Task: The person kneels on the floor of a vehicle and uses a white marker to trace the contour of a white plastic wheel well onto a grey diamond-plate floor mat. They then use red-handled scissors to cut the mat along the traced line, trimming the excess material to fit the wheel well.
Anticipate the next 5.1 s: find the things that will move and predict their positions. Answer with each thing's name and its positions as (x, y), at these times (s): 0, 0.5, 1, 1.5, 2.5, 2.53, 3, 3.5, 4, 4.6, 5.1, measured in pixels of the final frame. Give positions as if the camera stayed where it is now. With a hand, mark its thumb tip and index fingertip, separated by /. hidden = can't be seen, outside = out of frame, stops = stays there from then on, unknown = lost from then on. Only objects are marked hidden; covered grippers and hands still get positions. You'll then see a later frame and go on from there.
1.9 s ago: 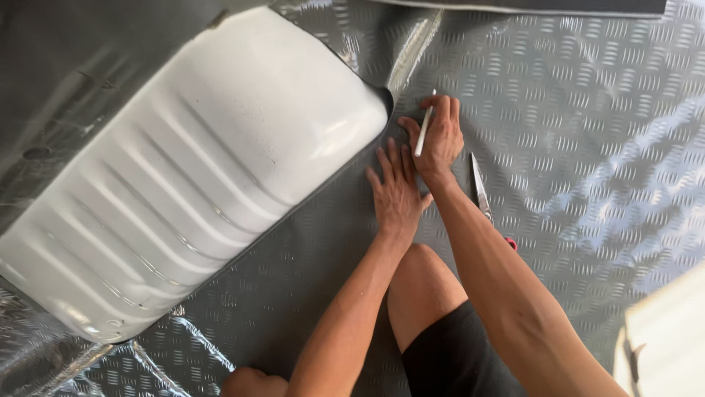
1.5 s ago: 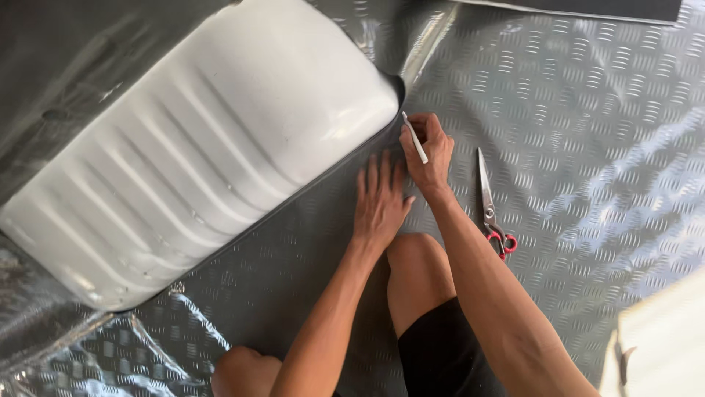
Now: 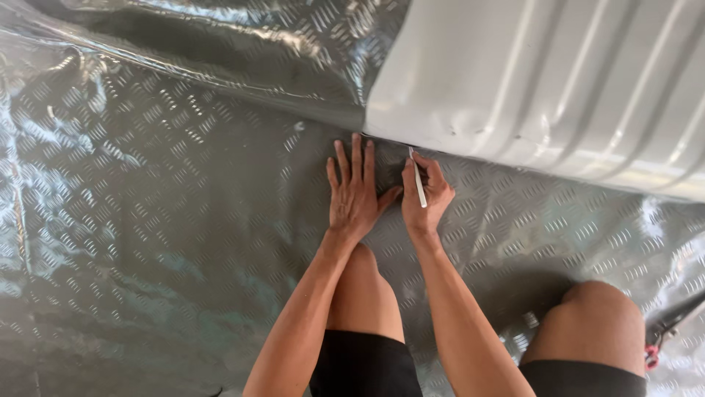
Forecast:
white marker: (419, 181) (380, 167) (564, 212) (543, 230) stops
red-handled scissors: (670, 329) (670, 329) (670, 329) (670, 329) (605, 236) (606, 235) (609, 222) (612, 221) (622, 222) (621, 224) (615, 219)
grey diamond-plate floor mat: (264, 232) (264, 232) (264, 232) (264, 232) (587, 303) (587, 302) (574, 300) (571, 300) (565, 298) (559, 302) (549, 296)
left hand: (401, 190)/(366, 143) (383, 204)/(357, 157) (390, 183)/(362, 148) outside outside outside (697, 197)/(688, 194) (694, 209)/(693, 206) (690, 208)/(688, 206) (697, 206)/outside (703, 200)/outside
right hand: (410, 162)/(413, 157) (371, 156)/(374, 146) (545, 214)/(542, 214) (639, 281)/(676, 283) (634, 207)/(612, 200) (636, 205)/(613, 199) (635, 200)/(618, 193) (637, 201)/(623, 193) (646, 204)/(638, 196) (646, 198)/(628, 196) (639, 196)/(618, 191)

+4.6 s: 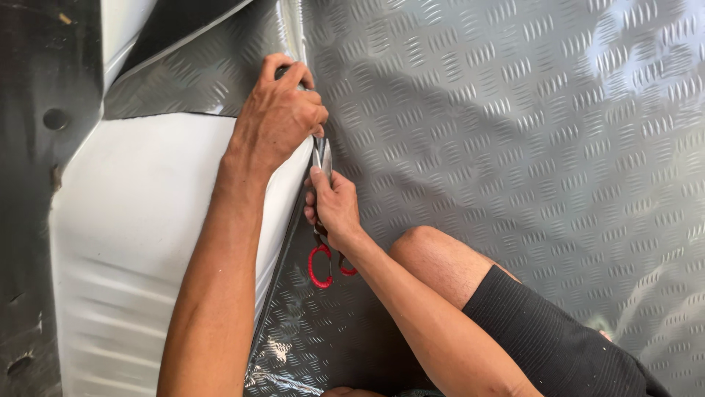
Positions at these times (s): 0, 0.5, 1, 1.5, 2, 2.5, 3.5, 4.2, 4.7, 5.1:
red-handled scissors: (323, 218) (323, 213) (326, 208) (328, 204) (334, 197) (344, 186) (348, 178) (343, 163) (352, 154) (360, 132)
grey diamond-plate floor mat: (474, 165) (468, 168) (469, 170) (468, 170) (471, 168) (471, 164) (470, 156) (473, 150) (474, 131) (482, 113)
left hand: (322, 128)/(318, 122) (313, 131)/(311, 124) (311, 129)/(310, 125) (310, 129)/(307, 122) (311, 127)/(307, 121) (308, 125)/(305, 123) (303, 130)/(299, 118) (301, 143)/(304, 130) (303, 149)/(304, 133) (311, 143)/(310, 126)
right hand: (313, 167)/(308, 186) (313, 167)/(306, 187) (314, 167)/(307, 189) (313, 163)/(307, 184) (316, 157)/(313, 180) (319, 153)/(329, 176) (319, 149)/(330, 173) (311, 142)/(320, 160) (313, 140)/(328, 152) (321, 128)/(338, 131)

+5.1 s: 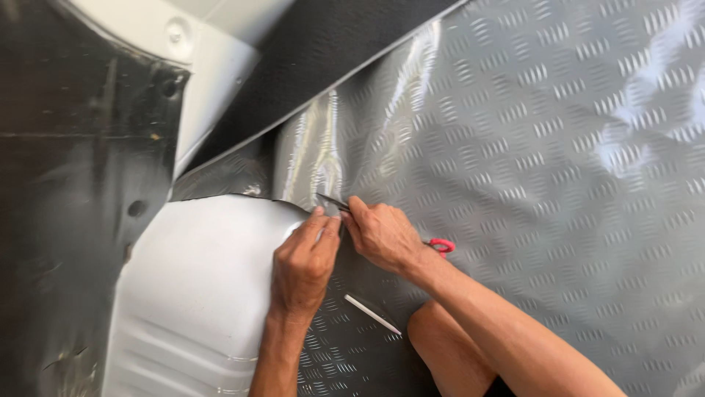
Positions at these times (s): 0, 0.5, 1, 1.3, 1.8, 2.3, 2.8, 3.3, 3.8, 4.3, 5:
red-handled scissors: (377, 223) (379, 209) (372, 190) (373, 186) (375, 189) (368, 185) (473, 215) (576, 195) (584, 211) stops
grey diamond-plate floor mat: (496, 204) (486, 184) (489, 175) (493, 169) (490, 168) (493, 168) (493, 174) (497, 175) (496, 173) stops
small grey mat offcut: hidden hidden hidden (329, 209) (333, 215) (342, 222) (368, 325) hidden hidden hidden hidden
left hand: (332, 230)/(332, 216) (340, 232)/(338, 219) (341, 234)/(341, 225) (349, 240)/(350, 240) (348, 247)/(347, 237) (355, 254)/(354, 246) (390, 287)/(392, 279) (307, 147)/(253, 113) (206, 122)/(201, 99) (363, 256)/(353, 237) (396, 258)/(352, 237)
right hand: (342, 213)/(358, 215) (351, 207)/(360, 203) (354, 209)/(355, 191) (360, 206)/(354, 187) (340, 206)/(356, 193) (328, 200)/(350, 194) (416, 208)/(435, 206) (563, 174)/(575, 160) (347, 233)/(346, 191) (374, 223)/(348, 184) (354, 210)/(349, 166)

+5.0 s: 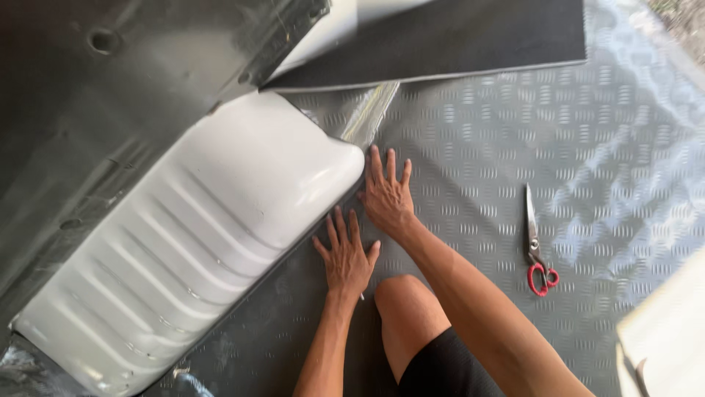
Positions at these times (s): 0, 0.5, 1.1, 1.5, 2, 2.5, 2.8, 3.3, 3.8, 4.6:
red-handled scissors: (534, 246) (534, 246) (534, 246) (534, 246) (534, 246) (534, 246) (534, 246) (534, 246) (534, 246) (538, 219)
left hand: (378, 244)/(350, 213) (382, 258)/(346, 221) (378, 254)/(348, 216) (332, 278)/(306, 255) (255, 320)/(196, 339) (278, 327)/(226, 337) (334, 265)/(297, 252) (346, 265)/(308, 248) (337, 271)/(298, 251) (357, 128)/(355, 121)
right hand: (360, 193)/(372, 157) (358, 210)/(371, 167) (365, 209)/(371, 145) (367, 196)/(376, 155) (316, 285)/(314, 233) (357, 216)/(377, 175) (369, 180)/(383, 135) (393, 144)/(408, 112) (383, 150)/(387, 117) (517, 225)/(540, 209)

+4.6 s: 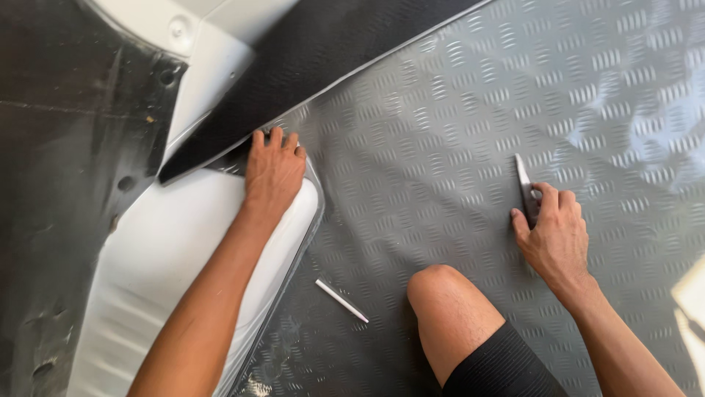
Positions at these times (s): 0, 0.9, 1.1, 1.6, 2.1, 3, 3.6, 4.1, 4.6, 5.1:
white marker: (342, 301) (342, 301) (342, 301) (342, 301) (342, 301) (351, 168) (328, 178) (321, 167) (334, 233) (331, 321)
red-handled scissors: (532, 207) (522, 227) (522, 227) (522, 227) (522, 227) (522, 227) (522, 227) (522, 227) (522, 227) (528, 213)
grey diamond-plate floor mat: (463, 198) (459, 195) (457, 196) (456, 177) (437, 200) (461, 194) (447, 203) (452, 204) (452, 204) (451, 209)
left hand: (296, 160)/(293, 151) (265, 169)/(273, 166) (273, 164)/(269, 173) (297, 171)/(299, 171) (302, 171)/(307, 177) (310, 166)/(308, 166) (307, 164)/(302, 167) (298, 163)/(299, 164) (294, 175)/(306, 173) (287, 175)/(303, 176)
right hand: (513, 211)/(539, 183) (338, 205)/(318, 178) (348, 191)/(318, 180) (339, 174)/(318, 177) (447, 210)/(440, 187) (344, 172)/(344, 169) (325, 180)/(328, 177) (326, 171)/(325, 167) (344, 248)/(359, 249) (514, 196)/(545, 179)

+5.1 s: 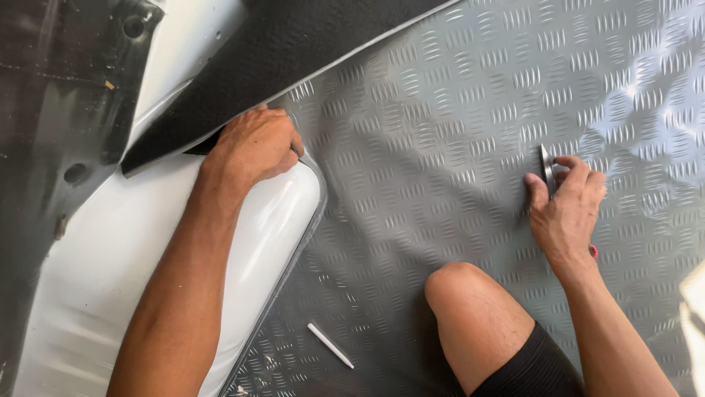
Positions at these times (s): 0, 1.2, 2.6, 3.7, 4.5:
red-handled scissors: (555, 196) (350, 237) (361, 201) (367, 185) (356, 250)
left hand: (280, 152)/(299, 155) (299, 148)/(305, 151) (279, 157)/(288, 158) (280, 150)/(289, 150) (302, 138)/(308, 139)
right hand: (531, 179)/(565, 160) (323, 188)/(322, 208) (320, 187)/(331, 200) (314, 169)/(329, 177) (321, 211)/(319, 230)

